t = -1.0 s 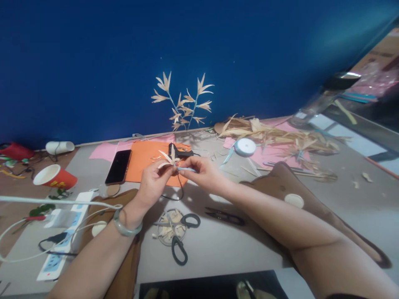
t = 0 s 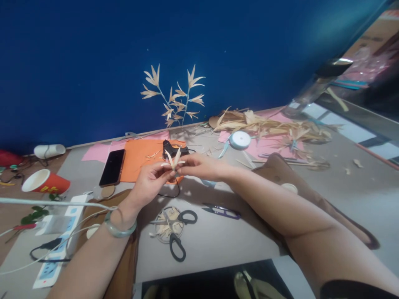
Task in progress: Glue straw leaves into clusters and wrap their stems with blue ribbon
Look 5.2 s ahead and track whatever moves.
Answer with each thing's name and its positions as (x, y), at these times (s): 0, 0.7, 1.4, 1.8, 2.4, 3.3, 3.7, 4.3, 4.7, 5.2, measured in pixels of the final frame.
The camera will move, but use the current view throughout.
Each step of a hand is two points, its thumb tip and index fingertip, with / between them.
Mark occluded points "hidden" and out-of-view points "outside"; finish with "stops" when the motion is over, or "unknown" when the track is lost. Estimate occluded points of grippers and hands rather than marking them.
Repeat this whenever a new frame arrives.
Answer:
straw leaf cluster: (173, 161) (171, 160) (168, 159) (168, 161) (166, 163) (166, 159) (167, 159) (164, 158) (163, 160) (160, 161)
left hand: (179, 171)/(178, 173) (178, 170)/(176, 173) (175, 167)/(171, 170) (176, 168)/(169, 170) (175, 171)/(171, 173) (172, 166)/(170, 170) stops

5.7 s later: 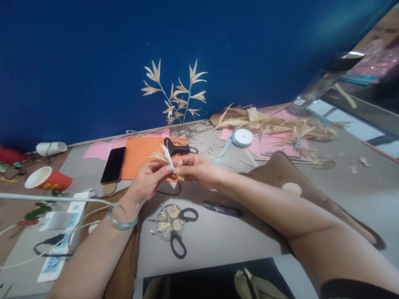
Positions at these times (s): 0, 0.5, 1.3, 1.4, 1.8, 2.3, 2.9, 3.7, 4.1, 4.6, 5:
left hand: (173, 166)/(172, 168) (175, 165)/(172, 171) (175, 165)/(169, 170) (175, 164)/(171, 167) (172, 164)/(175, 162) (172, 165)/(173, 168) (173, 163)/(169, 168) (176, 165)/(168, 169) (174, 164)/(164, 168) (179, 167)/(169, 170) (179, 167)/(169, 172)

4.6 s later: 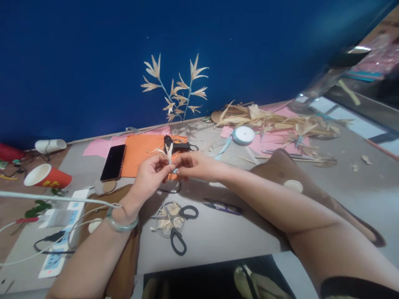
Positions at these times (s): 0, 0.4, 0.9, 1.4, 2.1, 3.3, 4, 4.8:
straw leaf cluster: (168, 155) (167, 157) (166, 158) (171, 153) (165, 153) (163, 154) (163, 154) (159, 155)
light blue ribbon strip: (175, 171) (173, 171) (174, 170) (174, 167) (174, 166) (178, 167) (186, 168) (181, 164)
left hand: (179, 164)/(169, 168) (179, 165)/(169, 169) (179, 166)/(170, 171) (176, 164)/(179, 161) (175, 162)/(170, 164) (174, 164)/(167, 164) (174, 163)/(167, 164) (170, 162)/(163, 160)
right hand: (176, 173)/(173, 171) (173, 171)/(176, 172) (173, 174)/(177, 174) (173, 167)/(178, 169) (172, 164)/(179, 167) (189, 150)/(192, 160) (189, 143)/(188, 150) (181, 138)/(183, 136)

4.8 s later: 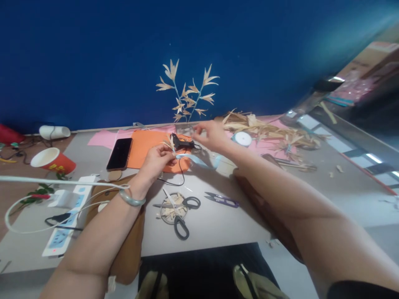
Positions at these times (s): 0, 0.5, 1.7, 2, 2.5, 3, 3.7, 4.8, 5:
light blue ribbon strip: (190, 157) (188, 157) (181, 152) (180, 152) (181, 152) (182, 152) (185, 151) (186, 152) (180, 151)
black hot glue gun: (181, 144) (179, 137) (201, 157) (200, 157) (200, 158) (200, 158) (201, 158) (209, 150) (202, 156)
right hand: (191, 135)/(191, 133) (181, 143)/(182, 133) (201, 164)/(200, 166) (200, 164)/(202, 168) (201, 165)/(203, 167) (201, 165)/(204, 167) (202, 165)/(205, 167) (204, 159)/(202, 161) (201, 162)/(203, 163)

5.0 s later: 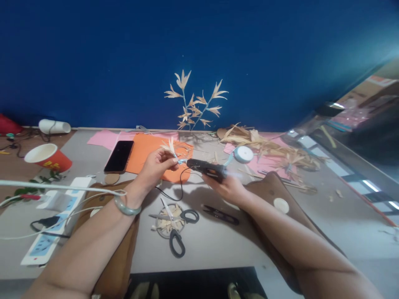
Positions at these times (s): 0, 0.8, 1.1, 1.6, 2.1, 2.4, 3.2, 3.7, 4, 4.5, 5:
light blue ribbon strip: (183, 161) (185, 163) (185, 163) (186, 163) (193, 164) (193, 167) (197, 173) stops
black hot glue gun: (206, 169) (203, 172) (203, 172) (203, 172) (213, 151) (207, 154) (212, 157) stops
dark purple thread snips: (222, 215) (222, 215) (222, 215) (222, 215) (222, 215) (222, 215) (215, 213) (215, 201) (199, 189) (190, 175) (190, 175)
left hand: (181, 158)/(175, 158) (183, 160)/(178, 158) (183, 161)/(179, 159) (184, 162)/(179, 160) (179, 158)/(173, 156) (179, 162)/(174, 158) (181, 166)/(175, 161) (184, 166)/(178, 161) stops
right hand: (204, 174)/(205, 175) (203, 179)/(205, 180) (203, 179)/(206, 181) (203, 179)/(205, 180) (209, 160)/(211, 158) (212, 159)/(213, 153) (220, 221)/(224, 217) (222, 214)/(222, 213) (195, 188)/(202, 202) (192, 171)/(193, 192) (190, 175)/(193, 191)

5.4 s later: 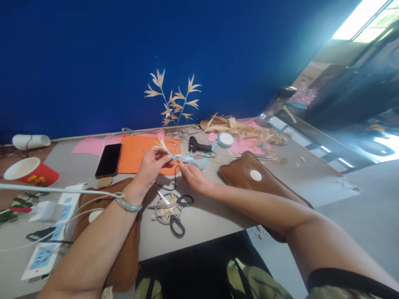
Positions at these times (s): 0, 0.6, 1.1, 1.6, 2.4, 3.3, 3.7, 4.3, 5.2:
light blue ribbon strip: (187, 159) (188, 158) (188, 158) (188, 158) (208, 153) stops
dark purple thread snips: (180, 164) (179, 163) (178, 163) (180, 164) (180, 164) (192, 177) (191, 175) (190, 174) (194, 170)
right hand: (179, 162)/(184, 177) (177, 161)/(183, 173) (176, 163)/(183, 173) (178, 162)/(185, 175) (177, 162)/(182, 175) (175, 162)/(177, 162) (176, 158)/(177, 161) (178, 159)/(180, 161) (180, 156)/(182, 157)

